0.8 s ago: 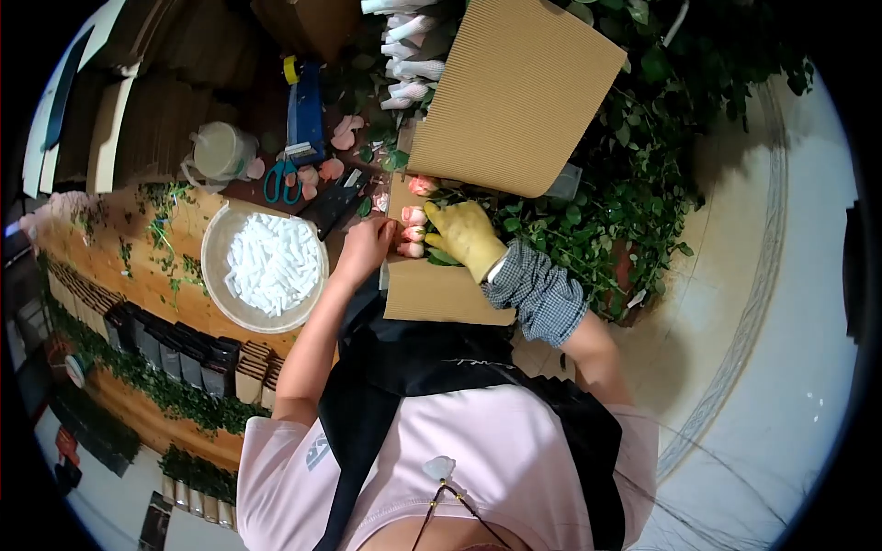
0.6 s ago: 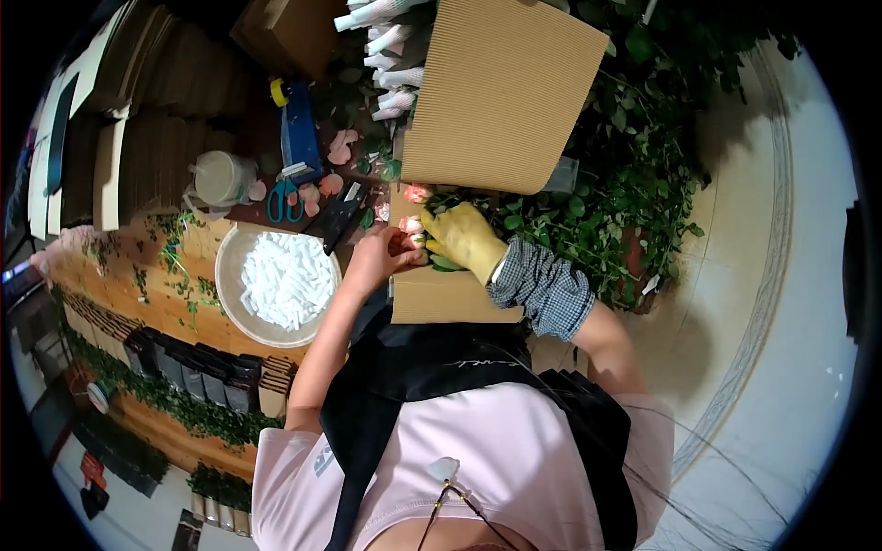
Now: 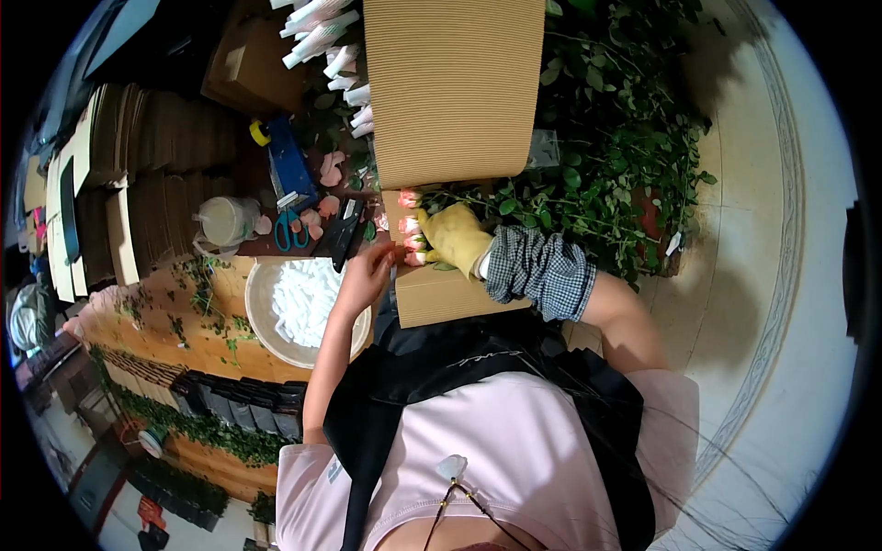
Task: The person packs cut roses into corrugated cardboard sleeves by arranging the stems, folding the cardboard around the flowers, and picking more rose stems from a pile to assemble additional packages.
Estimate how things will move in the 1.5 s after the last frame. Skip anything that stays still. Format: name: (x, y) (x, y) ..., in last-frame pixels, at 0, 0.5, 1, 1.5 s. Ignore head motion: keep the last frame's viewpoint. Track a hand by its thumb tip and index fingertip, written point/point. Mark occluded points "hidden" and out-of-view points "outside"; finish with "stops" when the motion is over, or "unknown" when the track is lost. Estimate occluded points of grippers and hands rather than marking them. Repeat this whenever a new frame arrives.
left hand: (392, 251)/(392, 242) (432, 255)/(425, 238) (413, 215)/(400, 202) (414, 214)/(400, 203)
right hand: (432, 259)/(422, 210) (436, 221)/(434, 200) (436, 215)/(427, 195) (425, 211)/(420, 194)

